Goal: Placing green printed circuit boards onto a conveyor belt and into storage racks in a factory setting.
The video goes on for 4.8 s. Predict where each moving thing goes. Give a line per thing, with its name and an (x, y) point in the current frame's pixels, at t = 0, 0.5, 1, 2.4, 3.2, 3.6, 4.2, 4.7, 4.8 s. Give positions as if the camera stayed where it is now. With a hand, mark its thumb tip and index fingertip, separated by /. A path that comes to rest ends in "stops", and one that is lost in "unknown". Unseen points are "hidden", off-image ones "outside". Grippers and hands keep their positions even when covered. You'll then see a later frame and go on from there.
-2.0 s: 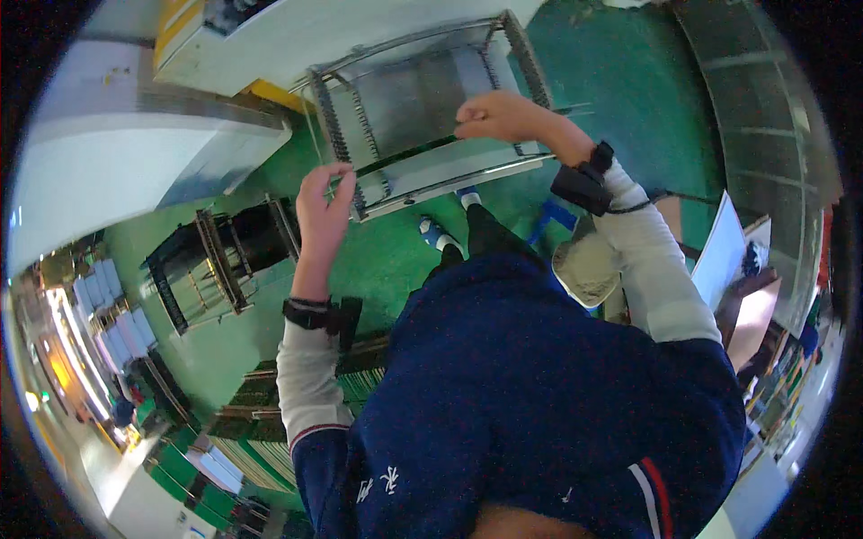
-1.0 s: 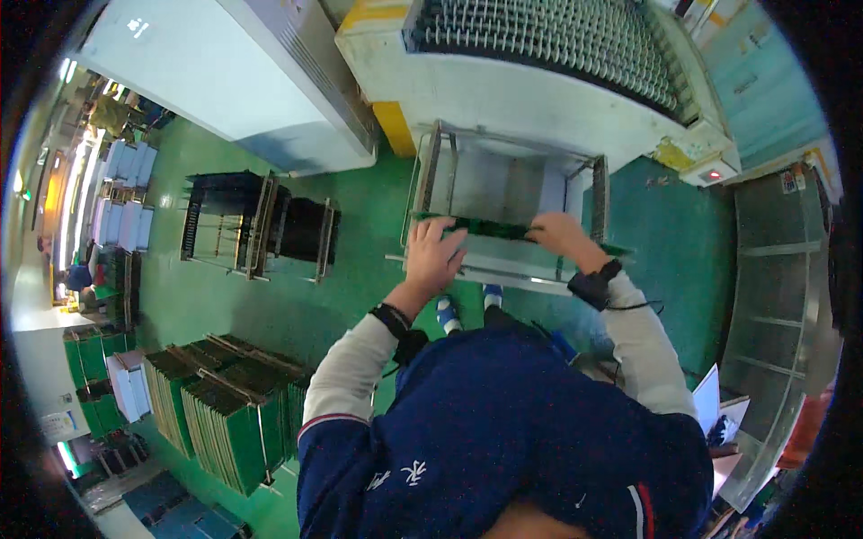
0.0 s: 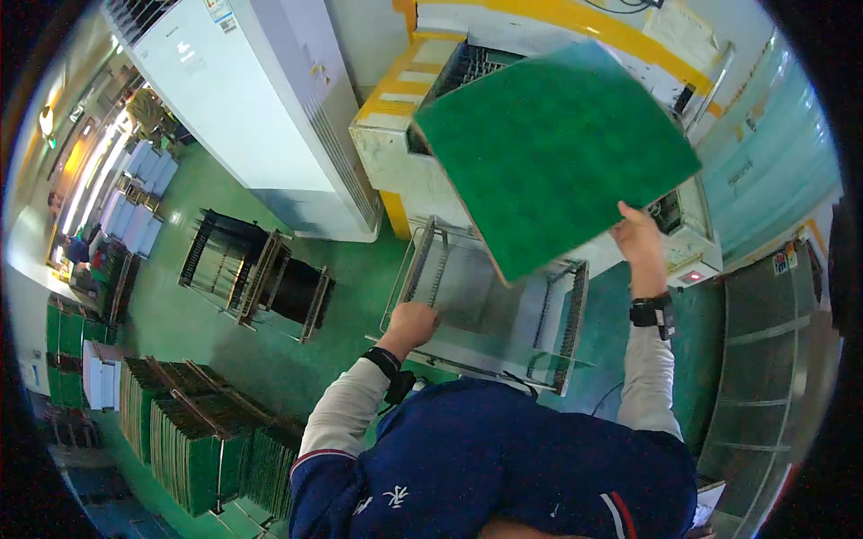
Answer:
green circuit board: (556, 155) (572, 117) (577, 103) (515, 109) stops
green circuit board: (496, 345) (491, 337) (485, 341) (468, 328) stops
right hand: (622, 202)/(623, 191) (587, 162)/(584, 164) (575, 157)/(565, 162) (487, 337)/(491, 328) (491, 332)/(495, 323) stops

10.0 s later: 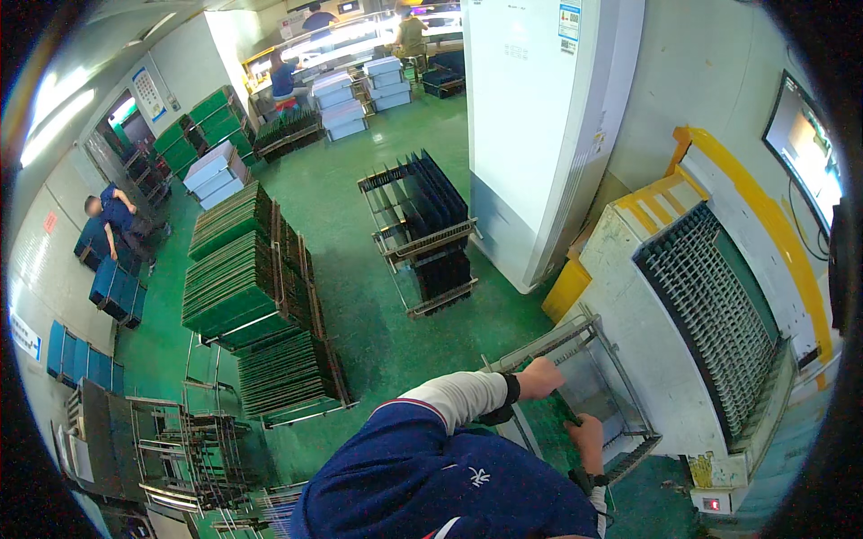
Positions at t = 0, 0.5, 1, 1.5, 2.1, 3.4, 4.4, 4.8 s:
green circuit board: (556, 414) (556, 414) (556, 415) (555, 414) (555, 414) (555, 413) (571, 425) (635, 386)
slotted metal rack: (576, 398) (576, 398) (576, 398) (576, 398) (576, 398) (576, 398) (576, 398) (550, 427)
left hand: (543, 387)/(545, 385) (541, 388)/(545, 386) (542, 387)/(546, 386) (541, 389)/(545, 385) (542, 387)/(545, 386) (541, 388)/(544, 385) (528, 326)/(528, 310) (497, 371)/(496, 356)
right hand: (569, 426)/(574, 421) (571, 427)/(575, 418) (570, 426)/(575, 419) (569, 426)/(574, 420) (571, 428)/(575, 419) (568, 427)/(574, 419) (567, 433)/(574, 434) (663, 422)/(668, 420)

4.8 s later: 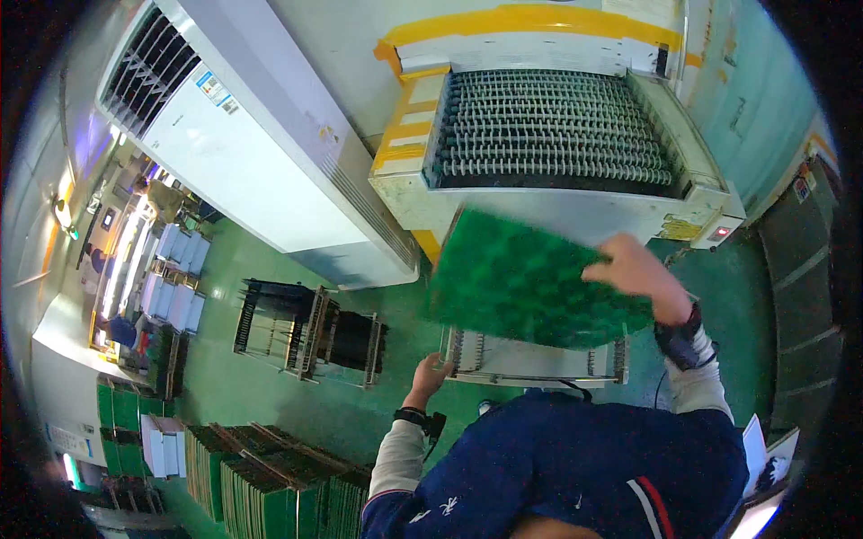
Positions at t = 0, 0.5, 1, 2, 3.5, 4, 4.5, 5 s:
green circuit board: (533, 283) (575, 131) (559, 104) (503, 96) (503, 96) (503, 96) hidden hidden
slotted metal rack: (535, 348) (544, 313) (539, 311) (530, 320) (531, 331) (534, 330) (539, 321) (557, 312)
left hand: (451, 364)/(440, 354) (475, 370)/(464, 360) (472, 385)/(458, 376) (503, 380)/(492, 381) (509, 393)/(520, 400) (515, 397)/(523, 398) (459, 362)/(451, 363) (477, 354)/(474, 361)
right hand: (594, 273)/(598, 263) (633, 158)/(632, 157) (592, 124)/(590, 130) (535, 242)/(538, 251) (513, 254)/(513, 253) (516, 255)/(515, 251) (561, 256)/(564, 253) (606, 287)/(608, 284)

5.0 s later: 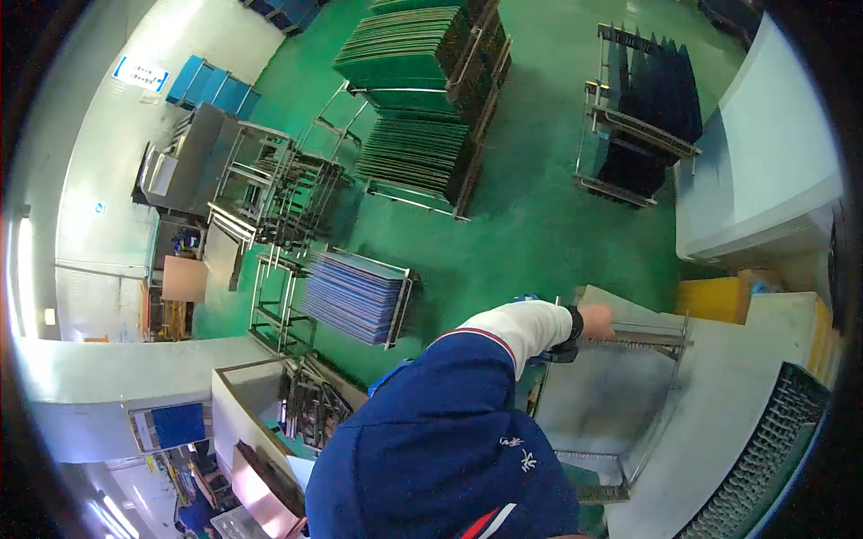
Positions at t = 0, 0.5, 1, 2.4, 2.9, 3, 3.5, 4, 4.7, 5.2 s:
slotted metal rack: (607, 408) (575, 387) (500, 236) (216, 185) (222, 194) (223, 193) (223, 195) (231, 188) (241, 198) (236, 175)
left hand: (608, 334)/(600, 326) (564, 306)/(558, 310) (417, 193)/(421, 202) (201, 257)/(206, 259) (207, 259)/(217, 262) (206, 259)/(216, 261) (207, 262)/(217, 264) (214, 266)/(223, 271) (215, 246)/(216, 254) (274, 182)/(278, 189)
right hand: (604, 465)/(605, 466) (610, 426)/(611, 428) (614, 320)/(618, 322) (256, 120)/(260, 119) (261, 145)/(266, 139) (263, 144)/(267, 139) (263, 145)/(266, 143) (253, 147)/(258, 146) (369, 134)/(370, 140) (436, 168)/(439, 174)

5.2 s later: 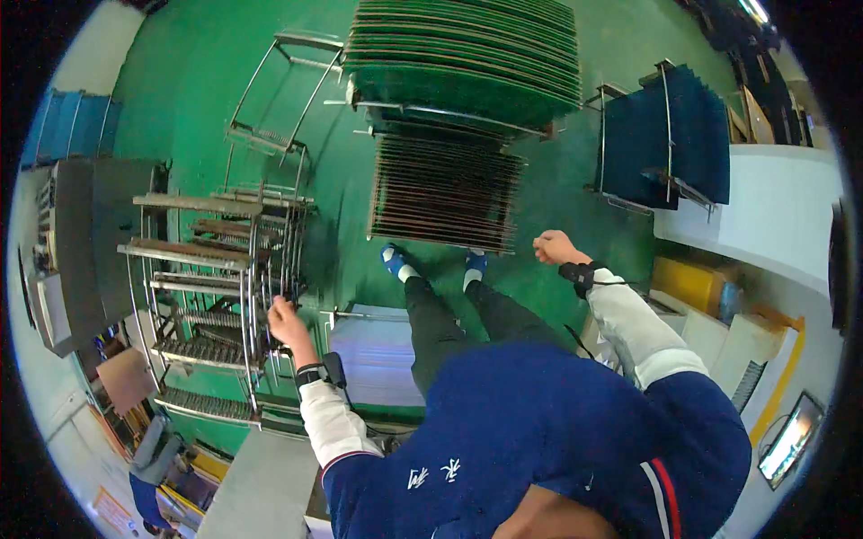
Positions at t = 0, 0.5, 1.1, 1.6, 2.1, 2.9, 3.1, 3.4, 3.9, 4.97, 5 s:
metal rack full of green circuit boards: (442, 193) (442, 193) (442, 193) (442, 203) (442, 203) (449, 232) (453, 249) (471, 295) (511, 344) (583, 335) (585, 335)
left hand: (279, 298)/(283, 301) (355, 223)/(358, 236) (350, 197)/(356, 211) (362, 189)/(366, 201) (366, 187)/(370, 195) (372, 216)/(375, 220) (367, 228)/(370, 231) (370, 256)/(372, 255) (438, 270)/(439, 271) (637, 252)/(625, 245) (639, 253)/(628, 247)
right hand: (536, 241)/(538, 247) (540, 252)/(541, 259) (531, 220)/(530, 227) (527, 211)/(526, 213) (529, 216)/(528, 213) (544, 243)/(538, 239) (550, 273)/(546, 260) (573, 334)/(569, 321) (581, 416)/(582, 410) (535, 430)/(532, 422) (536, 430)/(533, 422)

